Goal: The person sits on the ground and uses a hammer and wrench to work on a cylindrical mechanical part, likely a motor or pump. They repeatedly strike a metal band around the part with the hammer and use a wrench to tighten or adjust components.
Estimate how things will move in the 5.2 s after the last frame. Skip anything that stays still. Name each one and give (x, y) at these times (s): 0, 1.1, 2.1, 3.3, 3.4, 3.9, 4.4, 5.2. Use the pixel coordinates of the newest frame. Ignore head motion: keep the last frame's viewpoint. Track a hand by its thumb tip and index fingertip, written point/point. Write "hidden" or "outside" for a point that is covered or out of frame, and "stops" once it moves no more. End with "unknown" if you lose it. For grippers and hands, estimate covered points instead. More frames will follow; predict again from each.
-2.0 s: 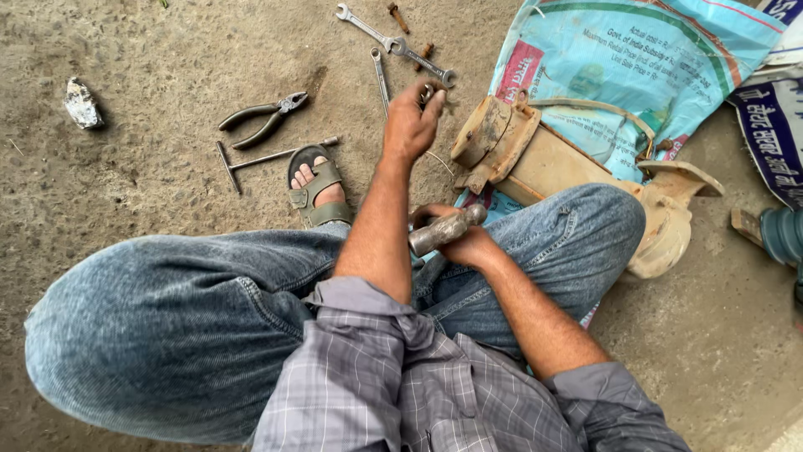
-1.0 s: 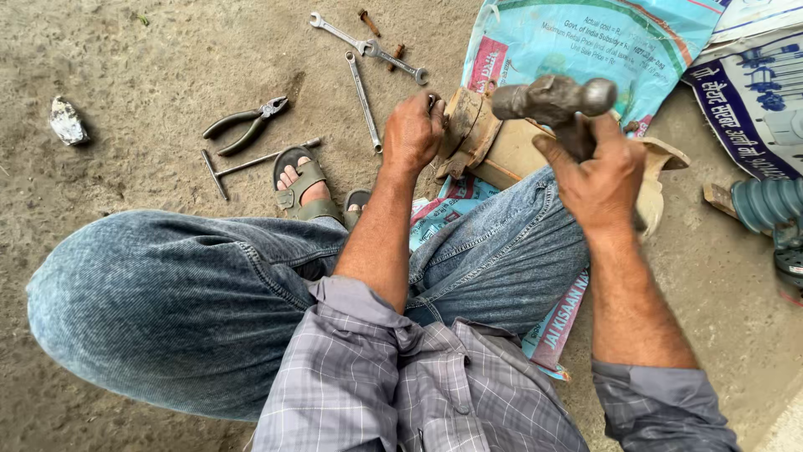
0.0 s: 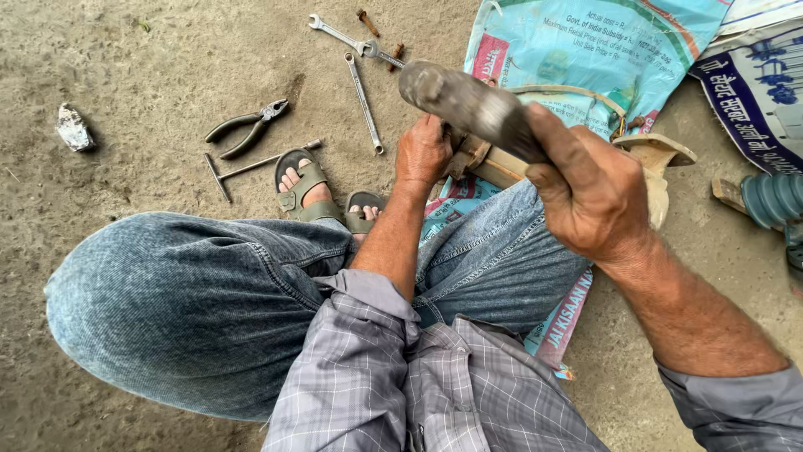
ball-peen hammer with steel handle: (499, 123) (506, 135) (503, 142) (546, 121) (575, 121) (608, 171) (612, 169) (578, 178)
beige cylindrical pump: (527, 163) (527, 163) (527, 163) (527, 163) (527, 163) (527, 163) (527, 163) (504, 149)
left hand: (447, 128)/(443, 119) (444, 132)/(445, 138) (449, 135)/(448, 135) (454, 135)/(454, 116) (460, 131)/(456, 110) (454, 160)/(476, 112) (456, 143)/(428, 101) (466, 153)/(430, 127)
right hand: (524, 170)/(538, 114) (505, 168)/(497, 122) (508, 154)/(502, 110) (552, 155)/(570, 105) (567, 159)/(595, 121) (596, 183)/(612, 158) (605, 177)/(613, 159) (579, 144)/(591, 129)

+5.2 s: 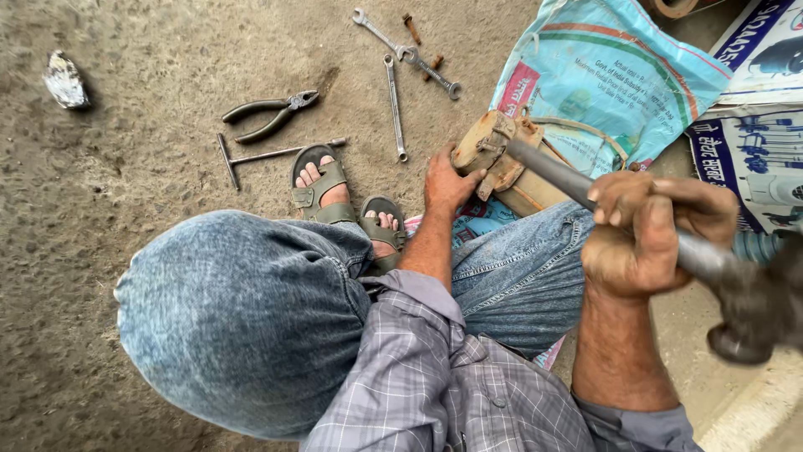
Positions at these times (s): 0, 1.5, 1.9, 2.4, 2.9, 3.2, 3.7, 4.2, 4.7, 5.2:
ball-peen hammer with steel handle: (652, 232) (609, 67) (611, 94) (606, 137) (550, 179) (588, 202) (483, 113) (386, 63) (349, 74) (349, 74)
long ring spanner: (395, 108) (395, 108) (395, 108) (395, 108) (395, 108) (395, 108) (395, 108) (407, 117) (543, 50) (566, 135)
left hand: (483, 173)/(449, 141) (461, 159)/(459, 149) (459, 164)/(458, 162) (460, 147)/(457, 141) (465, 151)/(463, 145) (465, 149)/(463, 143) (403, 145)/(388, 137) (428, 165)/(407, 151) (541, 95)/(530, 109) (513, 83)/(511, 84)
right hand: (660, 201)/(672, 190) (648, 17)/(656, 9) (646, 56)/(645, 59) (704, 145)/(677, 170) (600, 215)/(627, 197) (640, 245)/(658, 225) (479, 148)/(488, 101) (412, 76)/(395, 67) (562, 114)/(584, 77) (544, 192)/(565, 178)

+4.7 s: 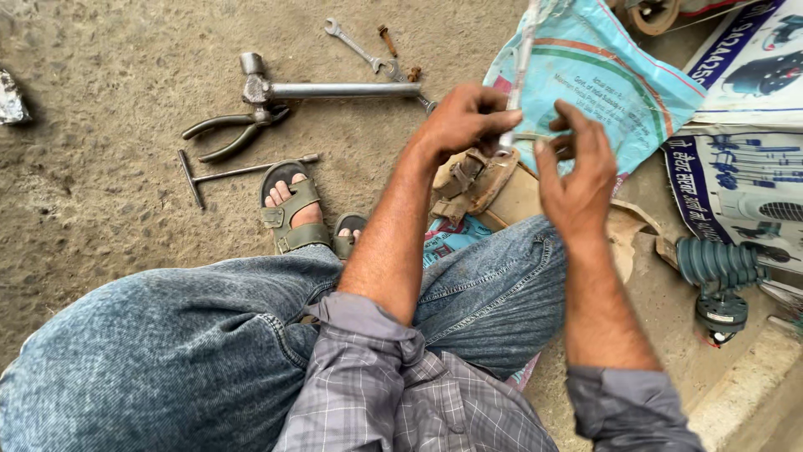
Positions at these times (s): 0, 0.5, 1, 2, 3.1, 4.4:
long ring spanner: (519, 78) (540, 179) (472, 238) (473, 216) (550, 158) (535, 168)
short open-end wrench: (462, 173) (462, 173) (468, 167) (470, 170) (497, 153) (497, 153)
beige cylindrical pump: (524, 201) (524, 201) (524, 201) (536, 205) (555, 201) (540, 199)
left hand: (519, 119)/(508, 131) (492, 101)/(489, 101) (467, 155)/(479, 151) (474, 154)/(471, 151) (542, 205)/(541, 165) (492, 175)/(473, 179)
right hand: (539, 141)/(561, 105) (520, 226)/(541, 213) (461, 278)/(478, 266) (477, 245)/(482, 237) (605, 132)/(610, 110) (542, 171)/(548, 157)

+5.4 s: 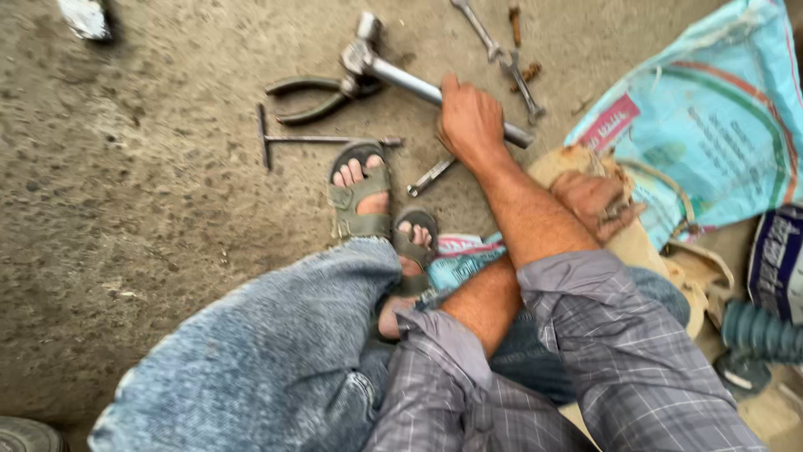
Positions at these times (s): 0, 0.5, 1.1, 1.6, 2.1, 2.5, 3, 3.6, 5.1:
ball-peen hammer with steel handle: (424, 90) outside (676, 287) (652, 258) (646, 248) (646, 277) (687, 324) (662, 337) (444, 188)
short open-end wrench: (615, 207) (595, 192) (595, 195) (596, 201) (591, 200) (587, 199) (581, 198) (587, 201) (423, 113)
beige cylindrical pump: (627, 245) (640, 254) (633, 254) (634, 259) (631, 256) (631, 245) (641, 263) stops
left hand: (637, 207)/(611, 200) (626, 177)/(608, 182) (620, 183)/(613, 183) (621, 182)/(607, 184) (612, 183)/(605, 188) (604, 171)/(594, 176) (645, 224)/(644, 213) (675, 217)/(650, 217) (532, 133)/(518, 144)
right hand: (447, 101)/(451, 94) (743, 366)/(747, 325) (671, 318)/(678, 293) (651, 296)/(656, 291) (650, 280)/(657, 276) (637, 288)/(662, 292) (697, 337)/(645, 332) (674, 343)/(627, 346) (464, 237)/(471, 219)

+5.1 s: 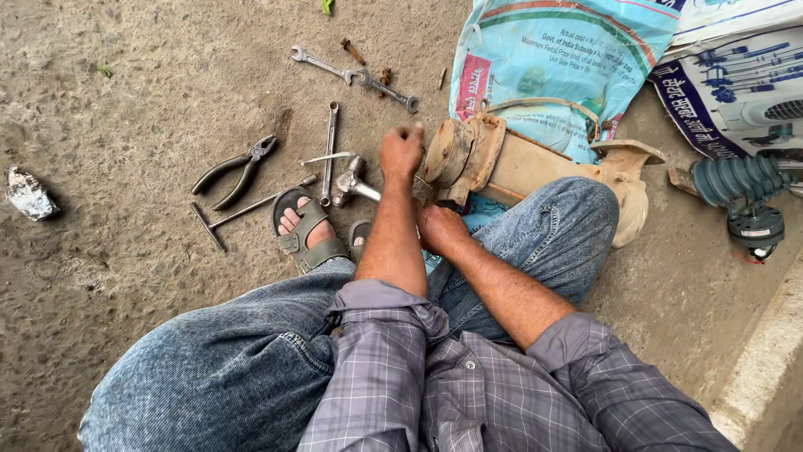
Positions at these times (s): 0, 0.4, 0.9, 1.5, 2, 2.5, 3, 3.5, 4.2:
ball-peen hammer with steel handle: (383, 201) (390, 204) (401, 209) stops
left hand: (421, 122)/(419, 137) (444, 135)/(417, 150) (449, 126)/(419, 148) (457, 126)/(423, 114) (459, 127)/(435, 153) (463, 125)/(425, 131) (448, 124)/(429, 141) stops
right hand: (422, 232)/(421, 214) (425, 230)/(428, 212) (479, 157)/(508, 127) (475, 163)/(506, 123) (481, 191)/(510, 127) (481, 188)/(505, 125) (488, 183)/(501, 126) (479, 180)/(485, 126) (465, 180)/(493, 122)

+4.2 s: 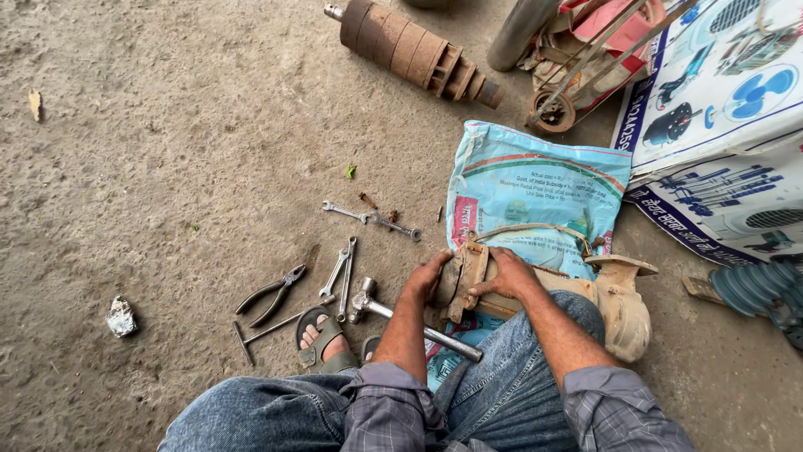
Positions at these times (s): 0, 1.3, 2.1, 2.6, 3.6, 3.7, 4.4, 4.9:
ball-peen hammer with steel handle: (409, 324) (409, 324) (405, 320) (391, 317) (404, 325) (404, 325) (404, 325) (411, 325)
long ring spanner: (346, 279) (346, 279) (346, 279) (346, 279) (346, 279) (346, 279) (346, 279) (368, 265)
dark-handled pliers: (272, 294) (272, 294) (272, 294) (272, 294) (272, 294) (272, 294) (301, 275) (316, 267)
T-handle socket wrench: (282, 323) (282, 323) (282, 323) (282, 323) (294, 316) (295, 315) (340, 276) (334, 280)
left hand: (450, 249)/(441, 263) (423, 279)/(417, 277) (443, 263)/(437, 268) (366, 272)/(333, 260) (273, 315)/(229, 306) (285, 316)/(249, 306) (332, 285)/(313, 276) (363, 276)/(353, 273)
right hand: (471, 296)/(492, 244) (464, 284)/(481, 237) (456, 331)/(460, 327) (431, 346)/(433, 333) (577, 312)/(583, 307) (558, 319)/(564, 314) (571, 315)/(575, 307) (571, 322)/(573, 311)

